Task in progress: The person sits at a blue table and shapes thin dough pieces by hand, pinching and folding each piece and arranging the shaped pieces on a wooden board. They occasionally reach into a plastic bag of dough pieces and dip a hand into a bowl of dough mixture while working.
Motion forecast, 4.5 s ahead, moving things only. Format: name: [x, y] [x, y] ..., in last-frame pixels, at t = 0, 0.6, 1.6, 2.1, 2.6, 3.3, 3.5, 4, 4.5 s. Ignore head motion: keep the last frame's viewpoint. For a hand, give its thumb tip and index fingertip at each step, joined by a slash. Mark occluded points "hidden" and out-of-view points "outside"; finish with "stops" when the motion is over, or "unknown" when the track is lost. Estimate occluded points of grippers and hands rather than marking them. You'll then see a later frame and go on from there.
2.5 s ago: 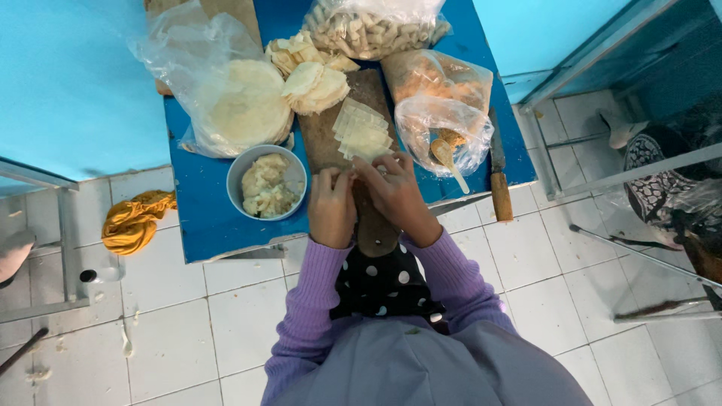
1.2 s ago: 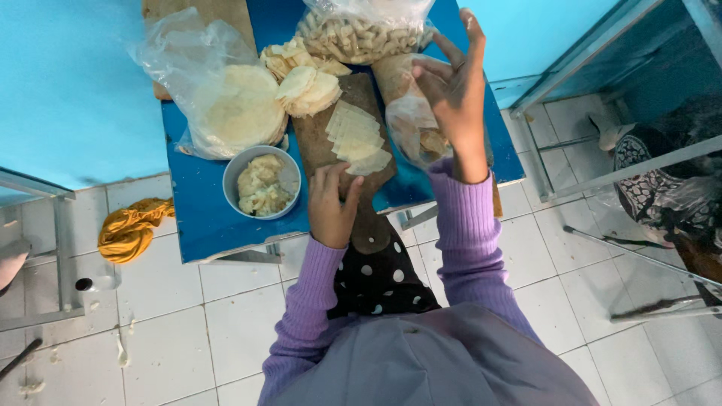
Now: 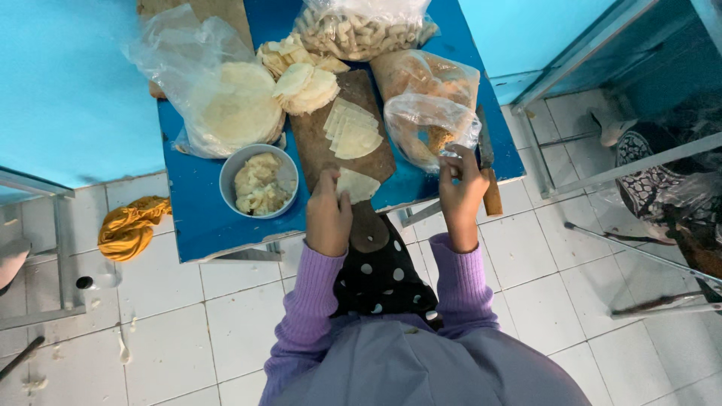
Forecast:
small plastic spoon: [442, 151] [394, 176] [440, 168] [431, 151] stops
left hand: [345, 193]/[336, 174] [340, 197]/[328, 175] [340, 193]/[334, 177] [351, 194]/[338, 170] [343, 194]/[343, 188] stops
right hand: [446, 160]/[452, 149] [421, 180]/[430, 169] [453, 176]/[463, 172] [377, 195]/[391, 164] [369, 189]/[384, 171] [360, 204]/[363, 174] [365, 202]/[359, 177] [362, 194]/[358, 164] [362, 191]/[359, 168]

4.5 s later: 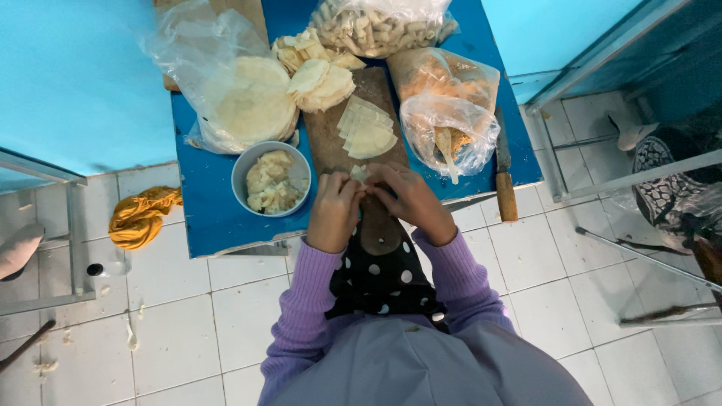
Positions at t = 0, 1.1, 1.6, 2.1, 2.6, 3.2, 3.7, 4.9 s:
thin triangular dough wrapper: [359, 175] [355, 169] [361, 168] [378, 185] [384, 186] hidden hidden hidden
thin triangular dough wrapper: hidden hidden hidden hidden [371, 141] [371, 141] [373, 139] [364, 190]
left hand: [360, 194]/[358, 188] [350, 175]/[350, 172] [363, 180]/[347, 155] [376, 190]/[375, 177] [380, 193]/[377, 181] [362, 164]/[349, 152] [367, 148]/[356, 140] [352, 199]/[345, 186]
right hand: [372, 191]/[371, 168] [369, 178]/[360, 159] [369, 174]/[375, 136] [389, 189]/[391, 145] [388, 195]/[410, 141] [451, 60]/[497, 10] [445, 173]/[460, 155] [476, 161]/[490, 147]

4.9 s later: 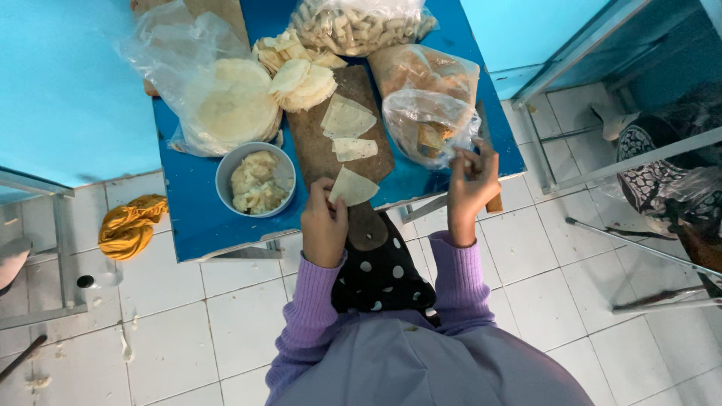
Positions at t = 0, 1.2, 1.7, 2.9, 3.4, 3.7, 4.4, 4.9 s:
small plastic spoon: [444, 145] [367, 183] [385, 179] [430, 147] stops
thin triangular dough wrapper: [352, 188] [356, 188] [353, 189] [350, 180] [349, 180] [349, 179] [346, 176] [344, 172]
left hand: [340, 197]/[333, 185] [350, 190]/[331, 171] [344, 192]/[330, 176] [350, 198]/[347, 189] [353, 210]/[350, 198] [349, 195]/[348, 190] [346, 193]/[347, 190] [341, 182]/[341, 179]
right hand: [461, 155]/[474, 140] [406, 195]/[417, 185] [417, 189]/[437, 176] [367, 197]/[375, 184] [365, 201]/[359, 182] [361, 195]/[356, 167] [359, 189]/[350, 165] [356, 184]/[347, 162]

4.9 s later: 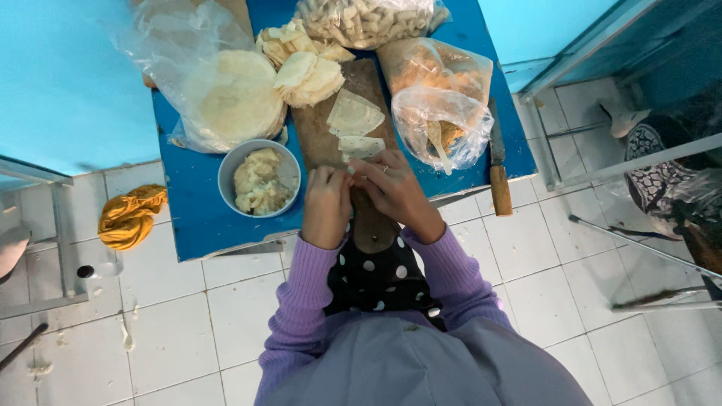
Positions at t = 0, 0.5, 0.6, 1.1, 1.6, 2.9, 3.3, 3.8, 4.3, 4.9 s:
small plastic spoon: [439, 147] [439, 147] [439, 147] [439, 147] [439, 147] [456, 142] [460, 146] [448, 151] [403, 169] [369, 179]
thin triangular dough wrapper: [350, 170] [345, 165] [347, 164] [368, 176] hidden hidden hidden hidden hidden hidden
torn strip of dough wrapper: [361, 147] [361, 147] [361, 147] [361, 147] [361, 147] [364, 162] [361, 159] [361, 159] hidden hidden
thin triangular dough wrapper: hidden hidden hidden hidden [355, 115] [355, 115] [355, 115] [354, 116] [352, 172] [353, 172]
left hand: [346, 180]/[346, 177] [341, 169]/[338, 163] [339, 170]/[337, 153] [371, 187]/[350, 157] [359, 158]/[339, 141] [348, 144]/[347, 117] [334, 154]/[331, 131] [346, 151]/[342, 139] [340, 176]/[328, 155] [336, 182]/[325, 163]
right hand: [361, 182]/[352, 160] [354, 173]/[348, 149] [356, 166]/[359, 149] [376, 185]/[372, 135] [445, 63]/[480, 13] [464, 147]/[472, 138] [472, 161]/[481, 145] [461, 155]/[474, 140] [434, 177]/[444, 160] [395, 192]/[393, 188]

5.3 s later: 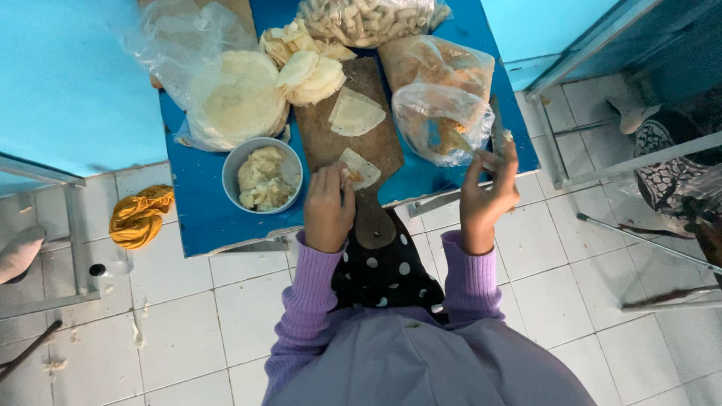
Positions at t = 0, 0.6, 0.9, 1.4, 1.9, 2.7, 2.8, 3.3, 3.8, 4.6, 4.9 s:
small plastic spoon: [464, 144] [443, 147] stops
thin triangular dough wrapper: [359, 170] [357, 167] [353, 162] [353, 161] [352, 161] [349, 155] [349, 155] [345, 155] [352, 157] hidden hidden
left hand: [345, 182]/[344, 167] [349, 182]/[350, 173] [352, 181]/[353, 173] [353, 187]/[352, 175] [347, 176]/[350, 166] [343, 169]/[346, 165] [343, 169]/[345, 166] [341, 162]/[341, 148] [357, 164]/[338, 134] [357, 126]/[339, 116] [342, 113]/[336, 100]
right hand: [476, 158]/[507, 139] [375, 178]/[391, 140] [365, 179]/[377, 143] [367, 188]/[358, 152] [365, 175]/[360, 139] [363, 165]/[348, 138] [360, 173]/[348, 139] [360, 165]/[349, 138] [362, 163]/[361, 124] [423, 54]/[456, 5] [450, 146]/[462, 133]

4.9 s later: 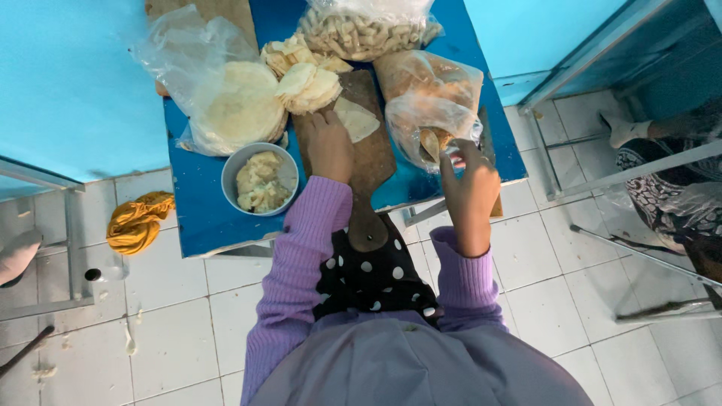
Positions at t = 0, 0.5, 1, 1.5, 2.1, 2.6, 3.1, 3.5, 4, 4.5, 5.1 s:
small plastic spoon: [434, 150] [448, 144] [446, 150] [399, 177] [404, 175] [438, 146] stops
thin triangular dough wrapper: [358, 121] [361, 170] [353, 191] [352, 189] [354, 189] [356, 189] [349, 181] [347, 180] [347, 180] [344, 178] [341, 171]
left hand: [339, 123]/[333, 109] [347, 170]/[343, 147] [338, 199]/[318, 165] [338, 197]/[309, 161] [342, 196]/[315, 166] [342, 199]/[344, 191] [349, 200]/[346, 190] [350, 204]/[350, 195] [348, 195]/[345, 190] [347, 199]/[347, 192] [339, 187]/[340, 183]
right hand: [442, 155]/[454, 143] [454, 148]/[464, 134] [452, 159]/[462, 149] [430, 186]/[443, 171] [424, 191]/[438, 195] [377, 198]/[394, 170] [361, 203]/[362, 179] [367, 207]/[358, 185] [362, 194]/[354, 170] [359, 195]/[351, 174] [356, 189]/[344, 167]

